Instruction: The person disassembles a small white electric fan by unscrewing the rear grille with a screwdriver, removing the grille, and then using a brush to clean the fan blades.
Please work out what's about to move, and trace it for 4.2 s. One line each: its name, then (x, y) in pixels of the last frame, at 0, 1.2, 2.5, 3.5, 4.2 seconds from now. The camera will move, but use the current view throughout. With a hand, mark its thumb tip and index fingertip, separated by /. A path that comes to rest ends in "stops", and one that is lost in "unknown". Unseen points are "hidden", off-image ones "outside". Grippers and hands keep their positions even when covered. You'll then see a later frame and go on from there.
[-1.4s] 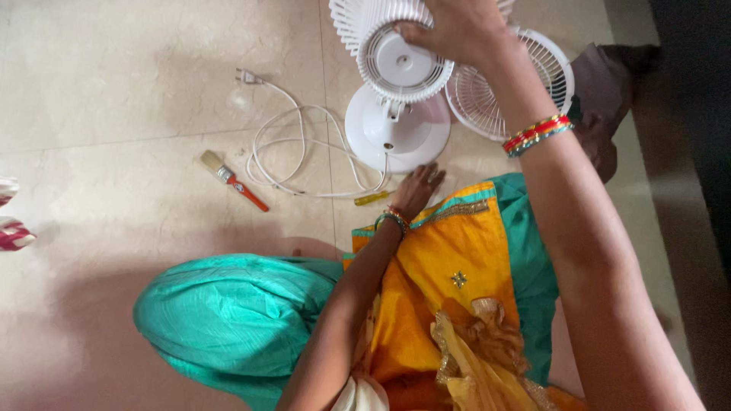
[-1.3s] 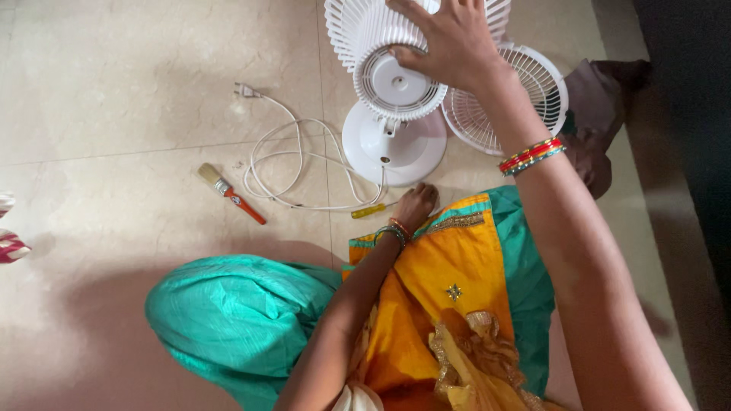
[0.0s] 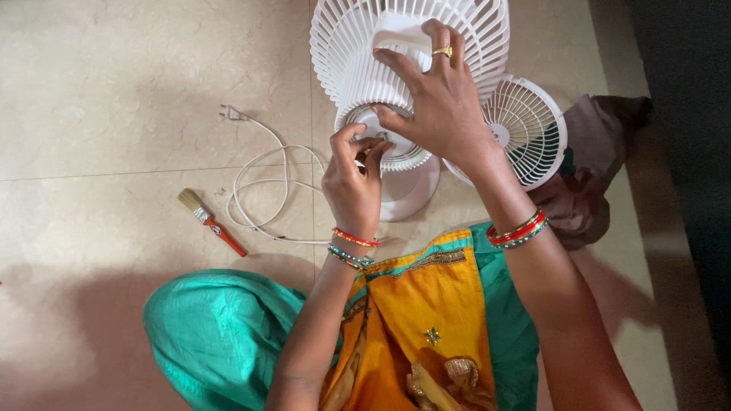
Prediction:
left hand: (381, 143)/(360, 128) (382, 147)/(381, 136) (383, 147)/(381, 137) stops
right hand: (377, 111)/(380, 51) (375, 111)/(380, 54) (378, 113)/(381, 55) (423, 143)/(423, 13) (416, 137)/(407, 66)

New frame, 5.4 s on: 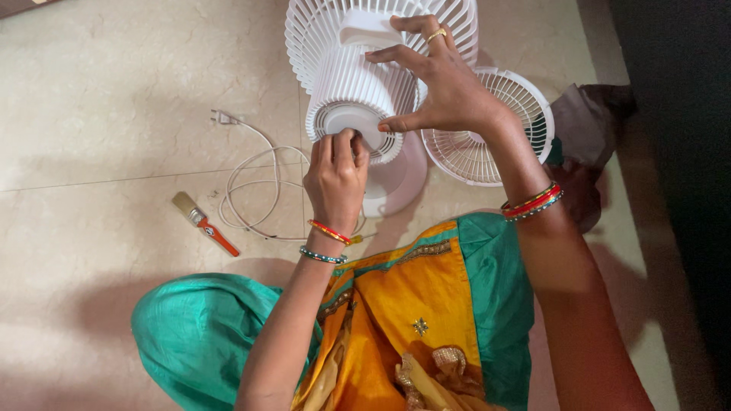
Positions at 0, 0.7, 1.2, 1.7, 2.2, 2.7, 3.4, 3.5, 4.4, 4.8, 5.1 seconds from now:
yellow-handled screwdriver: (356, 239) (356, 239) (356, 239) (356, 239) (356, 239) (354, 239) (351, 240) (352, 237) (329, 196) (335, 175) (338, 172)
left hand: (357, 138)/(353, 134) (354, 139)/(349, 140) (356, 141)/(349, 139) (355, 142)/(347, 146) (355, 145)/(355, 139) (352, 146)/(352, 137) (341, 245)/(342, 242) (343, 247)/(342, 240) (335, 203)/(327, 183) (342, 187)/(329, 163) (342, 186)/(331, 161)

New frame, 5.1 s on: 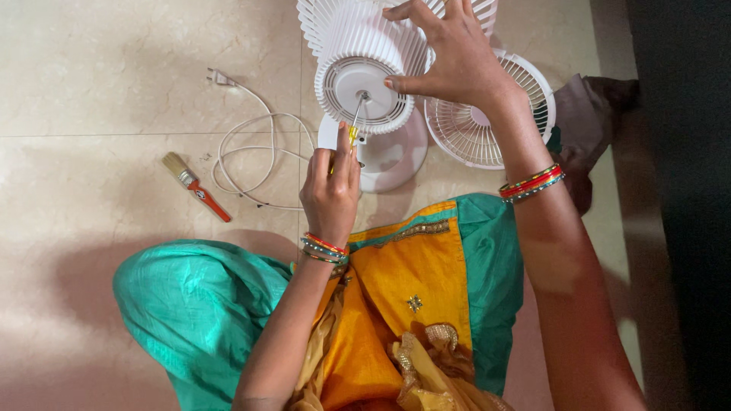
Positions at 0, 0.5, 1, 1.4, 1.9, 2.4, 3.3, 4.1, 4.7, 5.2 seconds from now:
left hand: (352, 153)/(344, 124) (353, 157)/(350, 125) (348, 144)/(343, 120) (361, 145)/(350, 123) (360, 145)/(350, 125) (363, 147)/(353, 121) (356, 152)/(355, 115) (364, 146)/(354, 121) (360, 138)/(349, 130) (361, 136)/(349, 132)

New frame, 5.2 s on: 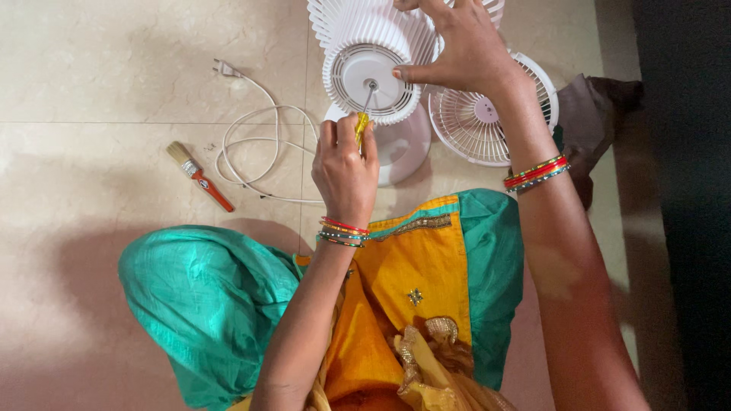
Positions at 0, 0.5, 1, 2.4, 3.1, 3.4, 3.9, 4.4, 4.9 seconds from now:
white electric table fan: (380, 55) (380, 55) (378, 55) (378, 49) (380, 53) (384, 41) stops
yellow-handled screwdriver: (362, 122) (357, 122) (357, 126) (361, 98) (366, 97) (367, 96) (354, 97) (365, 119) (363, 119)
left hand: (368, 126)/(356, 122) (366, 121)/(351, 121) (367, 126)/(347, 121) (365, 94)/(360, 82) (368, 95)/(362, 85) (372, 91)/(362, 84) (369, 87)/(360, 106) (368, 106)/(362, 89) (365, 117)/(362, 89)
right hand: (400, 79)/(409, 11) (400, 79)/(408, 11) (399, 79)/(407, 10) (397, 76)/(401, 2) (391, 93)/(396, 9) (372, 122)/(410, 65) (370, 110)/(419, 76) (368, 112)/(418, 77) (368, 115)/(417, 78)

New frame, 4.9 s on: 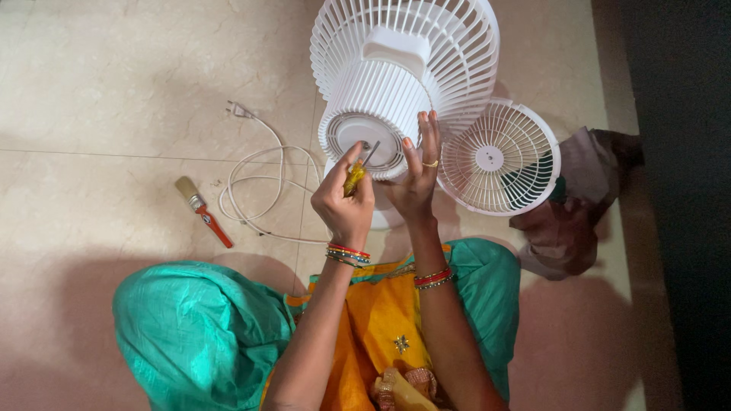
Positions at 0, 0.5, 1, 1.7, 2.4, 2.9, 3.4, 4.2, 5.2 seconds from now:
white electric table fan: (382, 103) (381, 103) (382, 103) (382, 106) (380, 106) (381, 104) (384, 105) (406, 112) (402, 105)
yellow-handled screwdriver: (356, 172) (361, 172) (360, 174) (353, 173) (312, 187) (292, 246) (292, 248) stops
left hand: (359, 170)/(357, 145) (359, 172)/(363, 146) (358, 173)/(360, 145) (360, 170)/(355, 149) (329, 182)/(327, 179) (289, 255)/(284, 253) (299, 230)/(283, 212) (425, 169)/(369, 99) (425, 170)/(370, 97)
right hand: (364, 167)/(407, 142) (363, 168)/(407, 139) (362, 172)/(407, 139) (364, 163)/(409, 141) (361, 165)/(405, 141) (358, 167)/(410, 142) (362, 167)/(429, 128) (465, 136)/(509, 115) (462, 71)/(467, 32)

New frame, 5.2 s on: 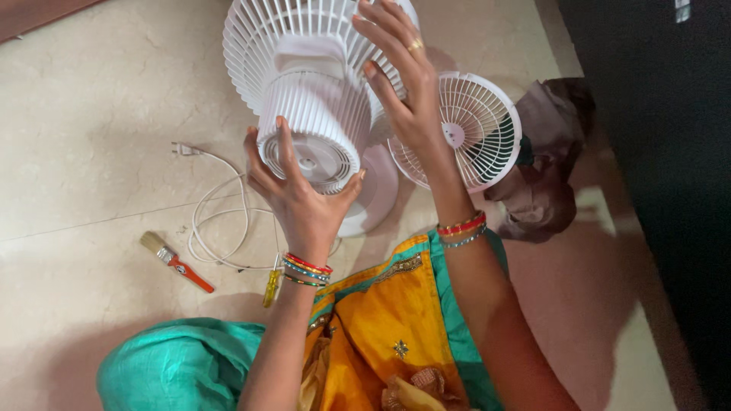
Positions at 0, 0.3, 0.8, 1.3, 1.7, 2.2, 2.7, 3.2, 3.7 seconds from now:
white electric table fan: (318, 116) (310, 114) (302, 112) (296, 116) (299, 120) (304, 116) (306, 114) (308, 114) (319, 105)
left hand: (364, 173)/(279, 119) (362, 172)/(278, 115) (357, 174)/(278, 117) (358, 168)/(246, 124) (289, 194)/(192, 157) outside outside outside (161, 314)/(136, 317)
right hand: (366, 69)/(360, 28) (313, 49)/(290, 39) (299, 139)/(288, 42) (312, 147)/(287, 41) (314, 144)/(288, 41) (319, 143)/(297, 43) (317, 142)/(300, 41) (320, 141)/(302, 38) (333, 129)/(361, 73)

